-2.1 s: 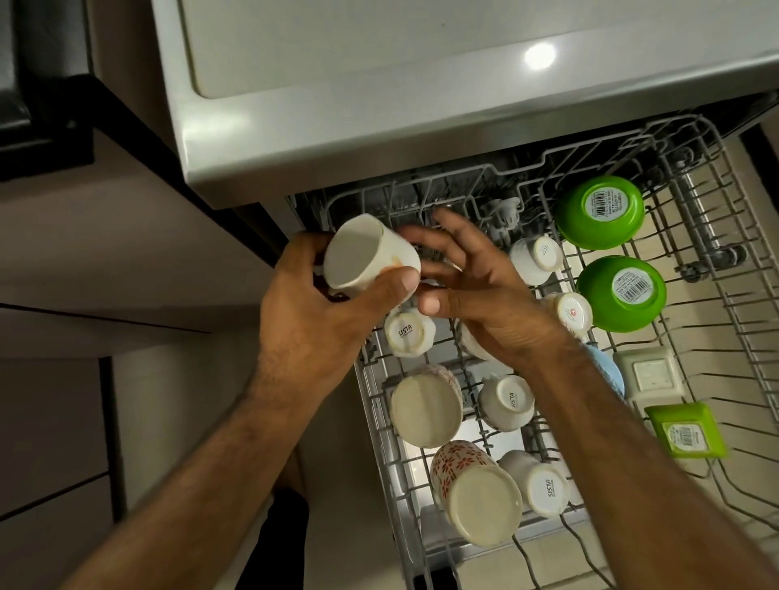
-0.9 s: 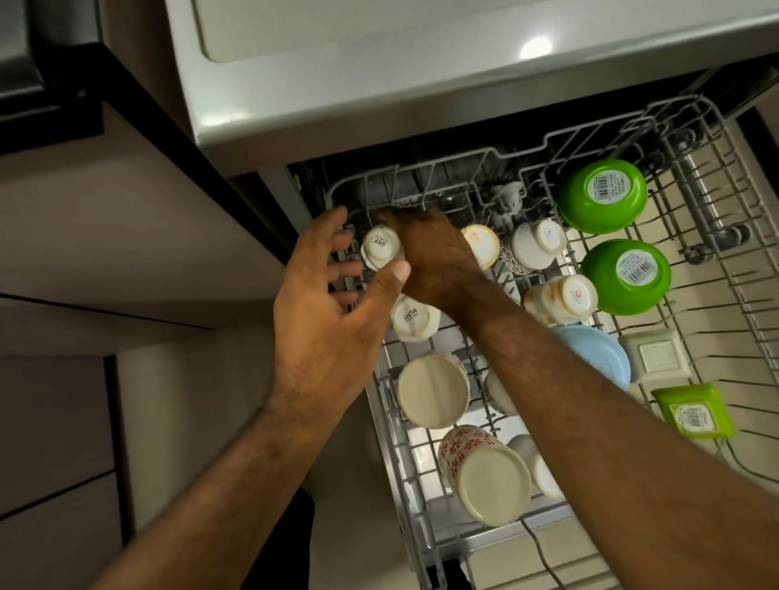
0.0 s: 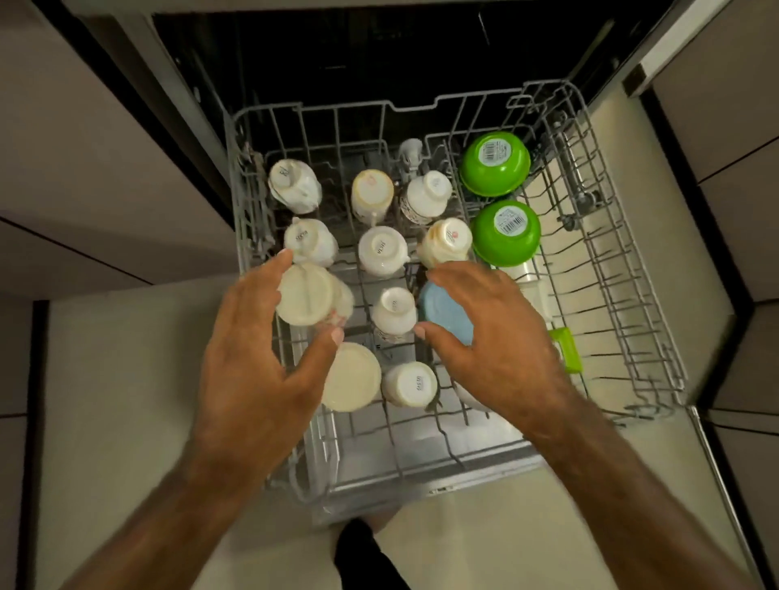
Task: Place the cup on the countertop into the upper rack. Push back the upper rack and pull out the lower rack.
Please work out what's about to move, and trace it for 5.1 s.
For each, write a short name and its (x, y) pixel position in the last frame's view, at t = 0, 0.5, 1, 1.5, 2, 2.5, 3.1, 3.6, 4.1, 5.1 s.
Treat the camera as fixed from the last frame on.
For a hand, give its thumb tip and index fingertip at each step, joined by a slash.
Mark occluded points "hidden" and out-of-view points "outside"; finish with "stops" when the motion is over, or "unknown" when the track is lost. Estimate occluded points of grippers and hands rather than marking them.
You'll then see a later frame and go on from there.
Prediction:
upper dishwasher rack with cups and bowls: (441, 270) (441, 270) (441, 270) (439, 268) (428, 232) (418, 189) (399, 123) (382, 78) (379, 69) (377, 86)
left hand: (338, 327)/(288, 247) (439, 505)/(395, 424) (449, 500)/(436, 463) (438, 471)/(425, 481) (426, 429)/(415, 443) (421, 367)/(407, 379) (401, 268)/(384, 276) (379, 171)/(361, 179) (366, 133)/(351, 148) (395, 198)/(366, 153)
right hand: (424, 329)/(435, 278) (500, 485)/(513, 418) (540, 489)/(523, 454) (510, 455)/(503, 446) (498, 416)/(489, 402) (489, 356)/(479, 343) (466, 262)/(457, 249) (443, 171)/(431, 164) (432, 135)/(419, 129) (426, 202)/(440, 151)

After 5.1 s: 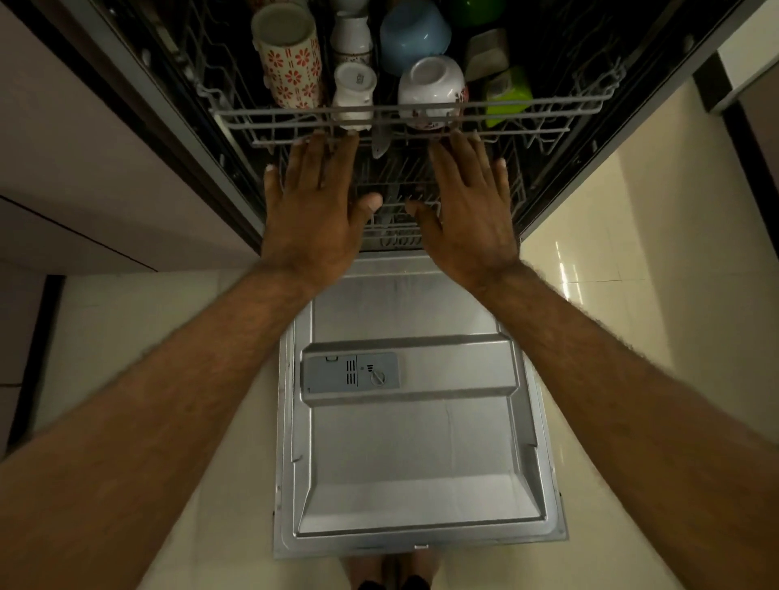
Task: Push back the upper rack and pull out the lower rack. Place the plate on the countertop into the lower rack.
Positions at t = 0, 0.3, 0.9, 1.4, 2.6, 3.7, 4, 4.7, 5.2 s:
lower dishwasher wire rack: (392, 201) (392, 201) (392, 201) (396, 210) (402, 340) (398, 391) (398, 391) (398, 391) hidden
left hand: (373, 198)/(344, 141) (378, 276)/(348, 221) (385, 244)/(358, 207) (383, 233)/(379, 219) (391, 446)/(389, 446) (401, 430)/(384, 387) (375, 349)/(341, 287) unknown
right hand: (415, 207)/(439, 146) (414, 279)/(433, 229) (402, 245)/(420, 201) (407, 240)/(412, 206) (431, 449)/(431, 435) (411, 426)/(432, 397) (387, 343)/(421, 294) unknown

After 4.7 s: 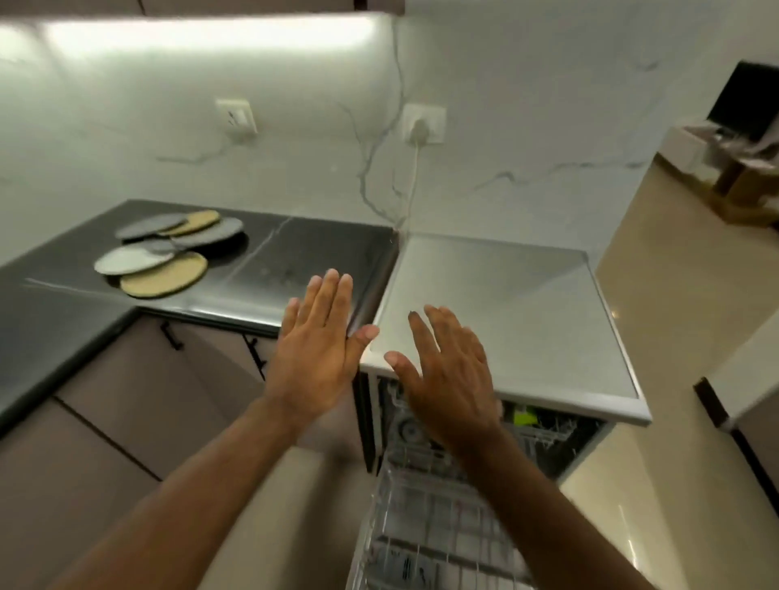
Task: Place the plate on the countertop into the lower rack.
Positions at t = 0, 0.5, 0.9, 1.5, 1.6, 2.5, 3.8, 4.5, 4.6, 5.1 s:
gray speckled plate: (150, 226) (150, 226) (150, 226) (150, 226) (150, 226) (150, 226) (146, 221) (139, 214) (137, 212) (111, 186)
left hand: (370, 327)/(343, 276) outside outside outside outside (60, 120)/(27, 88) (133, 227)/(109, 227) (122, 221)/(119, 220) (118, 216)/(116, 218) (96, 190)/(94, 189)
right hand: (393, 349)/(413, 309) (111, 174)/(165, 106) outside outside outside (131, 147)/(151, 127) (189, 218)/(211, 209) (187, 211)/(193, 210) (191, 207)/(196, 209) (193, 195)/(197, 197)

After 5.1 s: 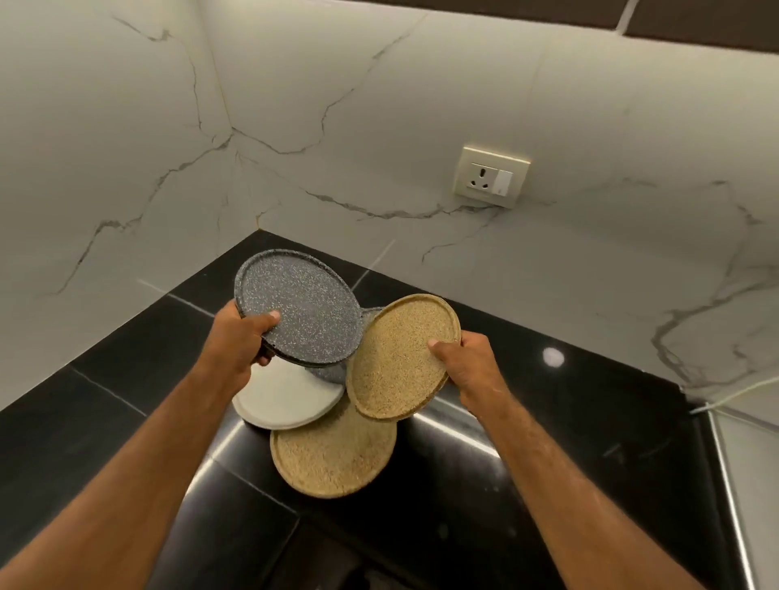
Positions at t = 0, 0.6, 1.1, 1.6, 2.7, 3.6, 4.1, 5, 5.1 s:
gray speckled plate: (298, 307) (373, 540) outside hidden outside outside outside outside outside
small tan speckled plate: (403, 356) (524, 578) outside hidden hidden outside outside outside outside
left hand: (278, 321)/(270, 309) (349, 574)/(328, 517) outside unknown
right hand: (433, 346)/(436, 346) (573, 566)/(563, 566) outside unknown

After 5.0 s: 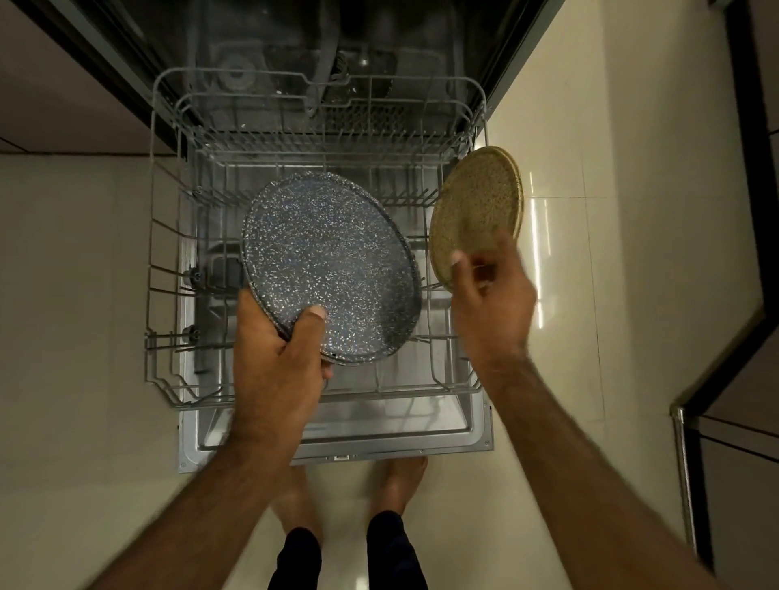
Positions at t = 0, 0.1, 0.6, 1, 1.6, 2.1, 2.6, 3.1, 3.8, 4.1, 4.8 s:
gray speckled plate: (331, 266) (345, 268) (438, 240) (455, 198) (428, 220) (431, 224) (418, 226) stops
left hand: (316, 308)/(293, 272) (318, 313)/(299, 279) (314, 303)/(274, 281) (308, 299)/(267, 276) (312, 303)/(279, 285) (321, 298)/(285, 281) (287, 259)/(201, 184) unknown
right hand: (447, 253)/(474, 234) (422, 267)/(432, 264) (470, 246)/(479, 233) (471, 218)/(489, 189) (441, 239)/(458, 209) (431, 253)/(483, 223) (401, 243)/(454, 169) unknown

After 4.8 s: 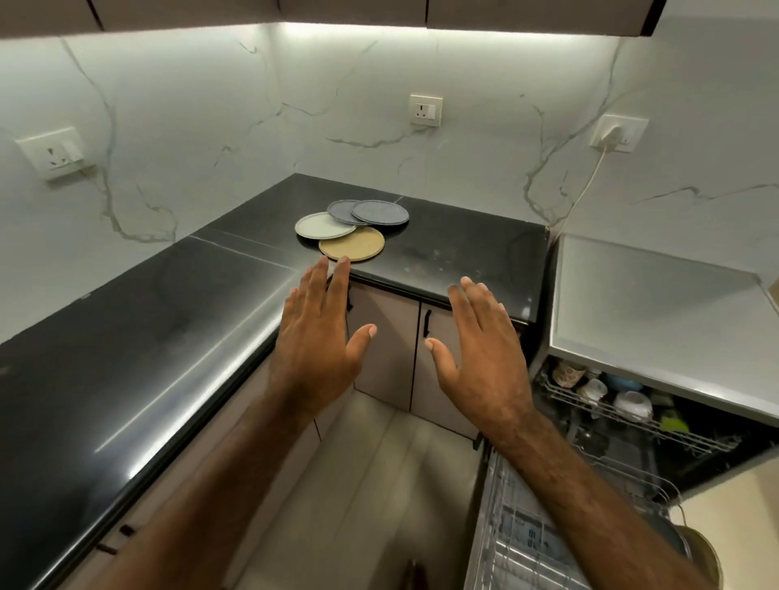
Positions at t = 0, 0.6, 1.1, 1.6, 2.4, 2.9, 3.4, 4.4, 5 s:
gray speckled plate: (380, 213) (380, 213) (380, 213) (380, 213) (376, 212) (389, 195) (424, 205) (483, 301) (587, 403)
gray speckled plate: (347, 212) (347, 212) (347, 212) (347, 212) (348, 211) (347, 196) (357, 191) (376, 278) (441, 355)
left hand: (371, 318)/(335, 252) (352, 231)/(326, 180) (349, 191)/(330, 153) (350, 197)/(342, 181) (342, 214)/(330, 212) (338, 197)/(336, 194) (345, 188)/(340, 187) (359, 275)/(354, 255) (429, 350)/(423, 320)
right hand: (429, 336)/(455, 284) (397, 234)/(410, 195) (369, 195)/(379, 163) (366, 199)/(376, 180) (381, 216)/(405, 215) (398, 200)/(401, 195) (442, 196)/(441, 202) (513, 292)/(512, 292) (646, 406)/(639, 399)

